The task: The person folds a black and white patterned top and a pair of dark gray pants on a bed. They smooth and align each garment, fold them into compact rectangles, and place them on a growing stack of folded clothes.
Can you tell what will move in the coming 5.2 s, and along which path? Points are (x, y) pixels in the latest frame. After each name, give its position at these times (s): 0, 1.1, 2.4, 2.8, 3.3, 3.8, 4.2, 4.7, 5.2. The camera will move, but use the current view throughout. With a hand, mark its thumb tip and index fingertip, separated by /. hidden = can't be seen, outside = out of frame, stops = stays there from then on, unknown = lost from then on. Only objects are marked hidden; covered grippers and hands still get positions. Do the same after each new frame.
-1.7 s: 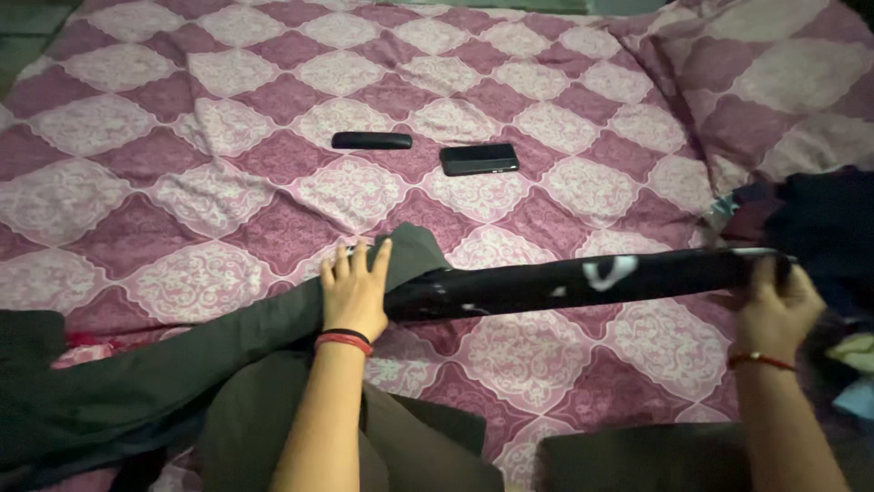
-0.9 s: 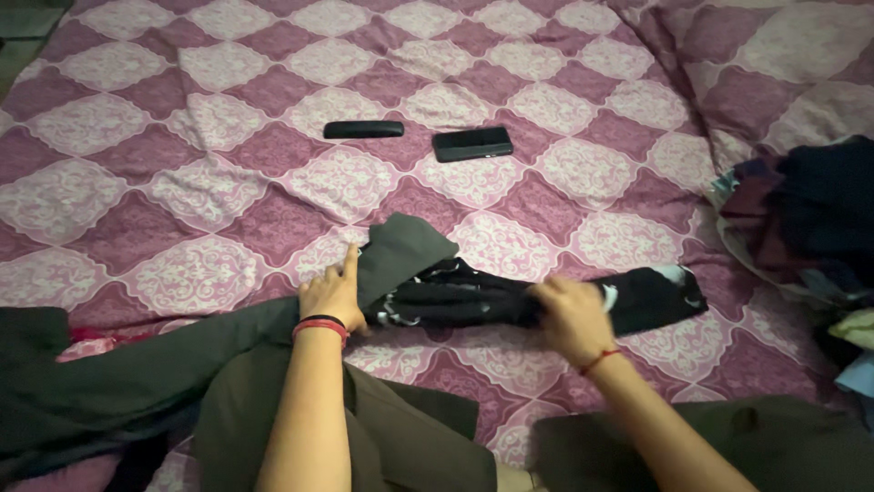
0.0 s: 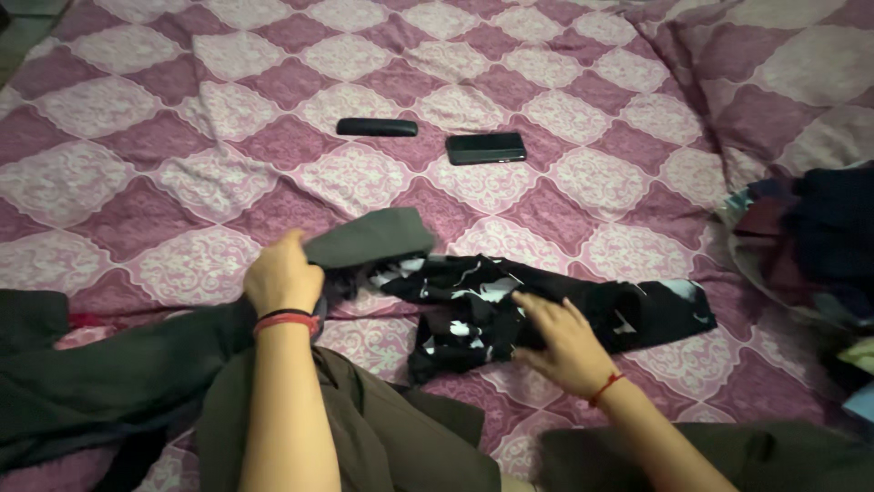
black and white patterned top: (508, 312) (508, 313) (470, 309) (464, 300) (470, 301) (470, 309) (472, 286) (492, 234) (497, 236)
dark gray pants: (164, 358) (181, 311) stops
left hand: (305, 268)/(299, 236) (426, 238)/(416, 237) (425, 235)/(416, 225) (344, 259)/(338, 254) (387, 237)/(374, 228) (411, 240)/(389, 221) (386, 195)/(371, 188) (388, 120)/(377, 107) (411, 170)/(380, 136)
right hand: (529, 351)/(518, 296) (510, 347)/(529, 294) (588, 311)/(581, 283) (637, 377)/(625, 362) (652, 323)/(657, 310) (650, 324)/(646, 313) (656, 292)/(661, 296) (706, 182)/(710, 173) (639, 211)/(648, 172)

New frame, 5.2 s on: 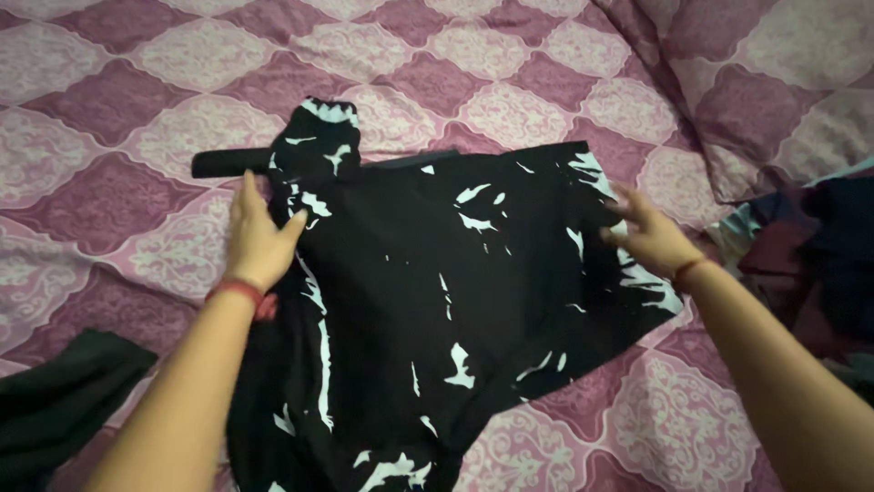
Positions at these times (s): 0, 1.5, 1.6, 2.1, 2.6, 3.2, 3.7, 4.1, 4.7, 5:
black and white patterned top: (434, 294) (435, 283) (449, 306) (470, 325) (479, 355) (465, 374) (469, 365) (463, 354) (466, 353) (475, 343)
left hand: (303, 216)/(247, 172) outside outside outside outside (265, 422)/(223, 405) (245, 375)/(215, 372) (250, 281)/(247, 283) (258, 285)/(257, 279) (243, 281)/(228, 280)
right hand: (609, 238)/(615, 186) (686, 366)/(675, 356) (684, 385)/(675, 364) (750, 356)/(735, 339) (764, 389)/(742, 368) (620, 400)/(613, 364) (580, 385)/(585, 336) (522, 377)/(537, 335) (535, 364)/(547, 322) (537, 354)/(550, 314)

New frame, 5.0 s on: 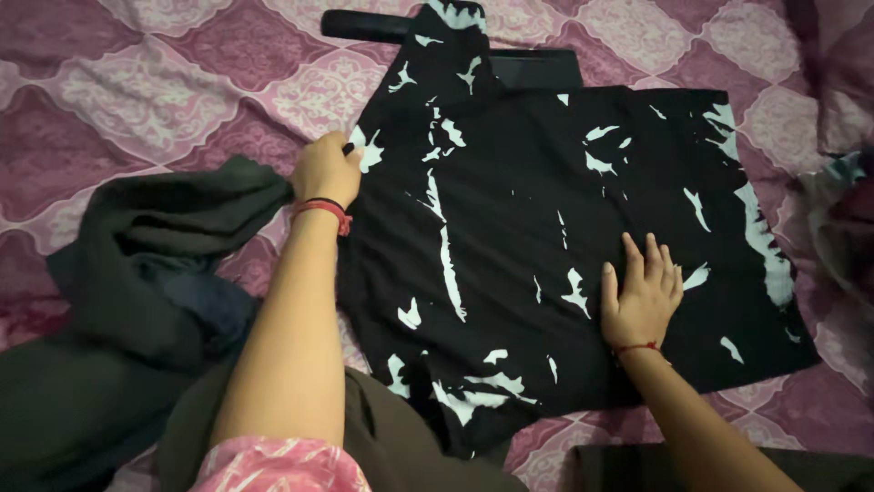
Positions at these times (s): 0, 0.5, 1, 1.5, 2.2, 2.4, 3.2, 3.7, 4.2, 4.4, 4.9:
black and white patterned top: (553, 246) (546, 261) (514, 249) (517, 235) (516, 240) (516, 250) (536, 260) (516, 254) (510, 250) (498, 240) (522, 250)
left hand: (358, 151)/(344, 147) (347, 146)/(337, 129) (349, 148)/(346, 110) (337, 161)/(327, 97) (510, 393)/(504, 361) (502, 419)/(519, 391) (461, 401)/(492, 389) (440, 402)/(468, 387) (436, 328)/(443, 301) (446, 316)/(435, 291) (397, 305)/(381, 292)
right hand: (607, 268)/(627, 236) (351, 356)/(354, 326) (336, 325)/(322, 305) (341, 337)/(327, 309) (723, 364)/(746, 342) (716, 361)/(728, 349) (776, 365)/(779, 353) (736, 379)/(743, 367) (764, 310)/(752, 305) (743, 310)/(736, 293) (694, 325)/(701, 298)

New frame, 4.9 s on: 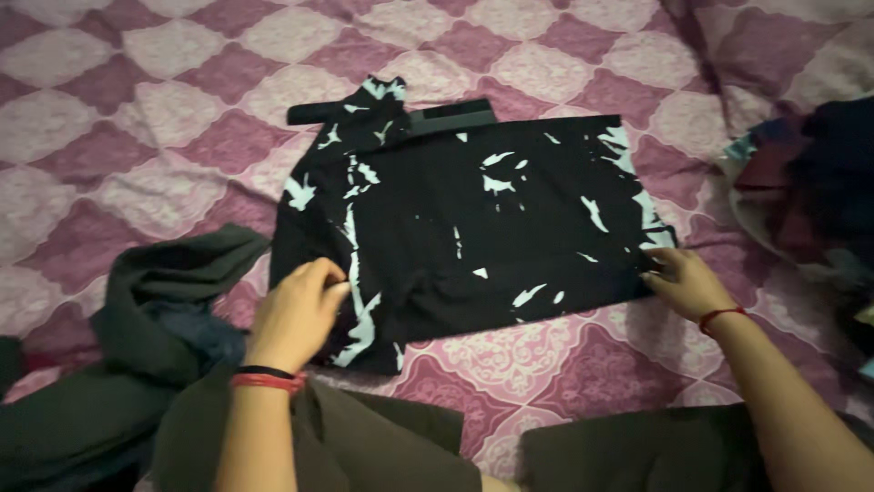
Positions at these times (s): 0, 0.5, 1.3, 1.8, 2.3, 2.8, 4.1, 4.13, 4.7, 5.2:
black and white patterned top: (457, 235) (459, 229) (463, 235) (457, 236) (457, 234) (459, 231) (462, 232) (460, 230) (468, 258) (469, 271)
left hand: (344, 288)/(332, 282) (283, 319)/(286, 294) (375, 362)/(354, 326) (269, 260)/(252, 240) (334, 267)/(321, 270) (306, 243)/(299, 239) (299, 305)/(275, 306) (300, 308)/(278, 303) (270, 339)/(259, 322) (261, 347)/(261, 347)
right hand: (645, 277)/(648, 253) (642, 277)/(642, 253) (648, 285)/(650, 259) (643, 282)/(645, 258) (643, 284)/(644, 259) (645, 283)/(647, 258) (664, 266)/(669, 267) (666, 265)/(671, 266) (706, 300)/(713, 298) (713, 358)/(705, 348)

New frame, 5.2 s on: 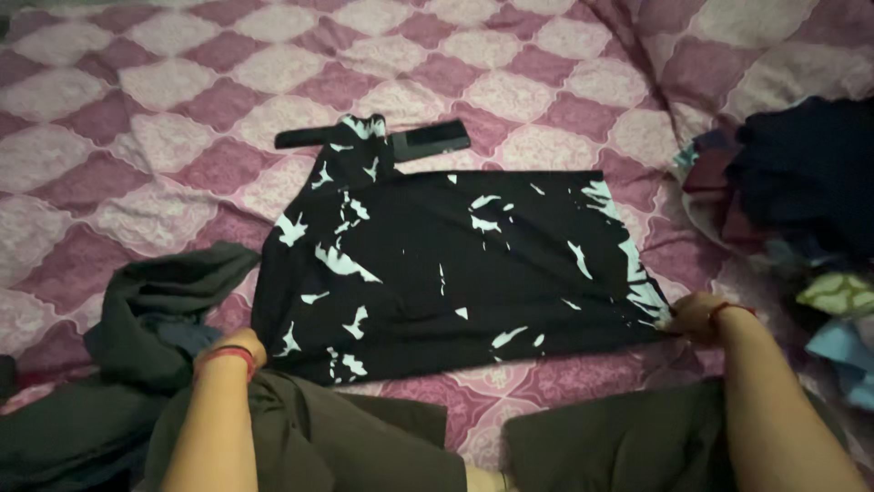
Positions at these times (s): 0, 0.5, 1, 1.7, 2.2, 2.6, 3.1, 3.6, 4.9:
black and white patterned top: (445, 273) (441, 260) (437, 266) (445, 260) (433, 250) (421, 232) (411, 223) (416, 226) (412, 238)
left hand: (248, 361)/(247, 362) (275, 303)/(245, 329) (258, 254)/(243, 256) (270, 202)/(263, 196) (330, 222)/(325, 219) (323, 225)/(307, 228) (321, 227)/(320, 208) (320, 222)/(310, 202) (317, 268)/(309, 242)
right hand: (674, 337)/(667, 329) (637, 255)/(650, 265) (624, 224)/(640, 227) (627, 206)/(639, 199) (491, 222)/(485, 213) (385, 259)/(398, 251) (383, 265)/(386, 254) (368, 242)/(379, 206) (360, 313)/(351, 303)

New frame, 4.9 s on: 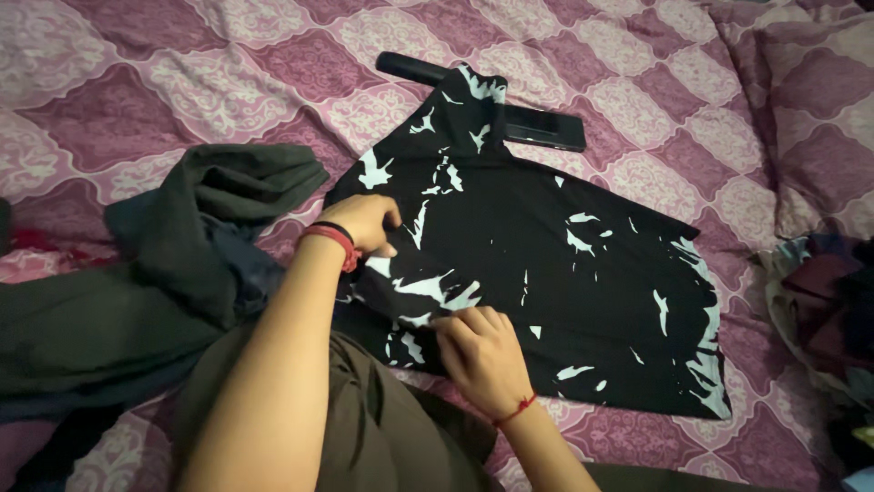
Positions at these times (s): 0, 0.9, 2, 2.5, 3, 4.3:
black and white patterned top: (519, 273) (512, 280) (515, 289) (513, 316) (513, 313) (491, 322)
left hand: (393, 254)/(392, 221) (373, 151)/(356, 146) (453, 128)/(448, 118) (386, 280)/(391, 259) (513, 280)/(518, 260) (504, 278)/(512, 270)
right hand: (446, 338)/(440, 324) (567, 303)/(587, 273) (560, 312)/(585, 282) (561, 312)/(586, 285) (569, 306)/(594, 281) (727, 350)/(710, 348)

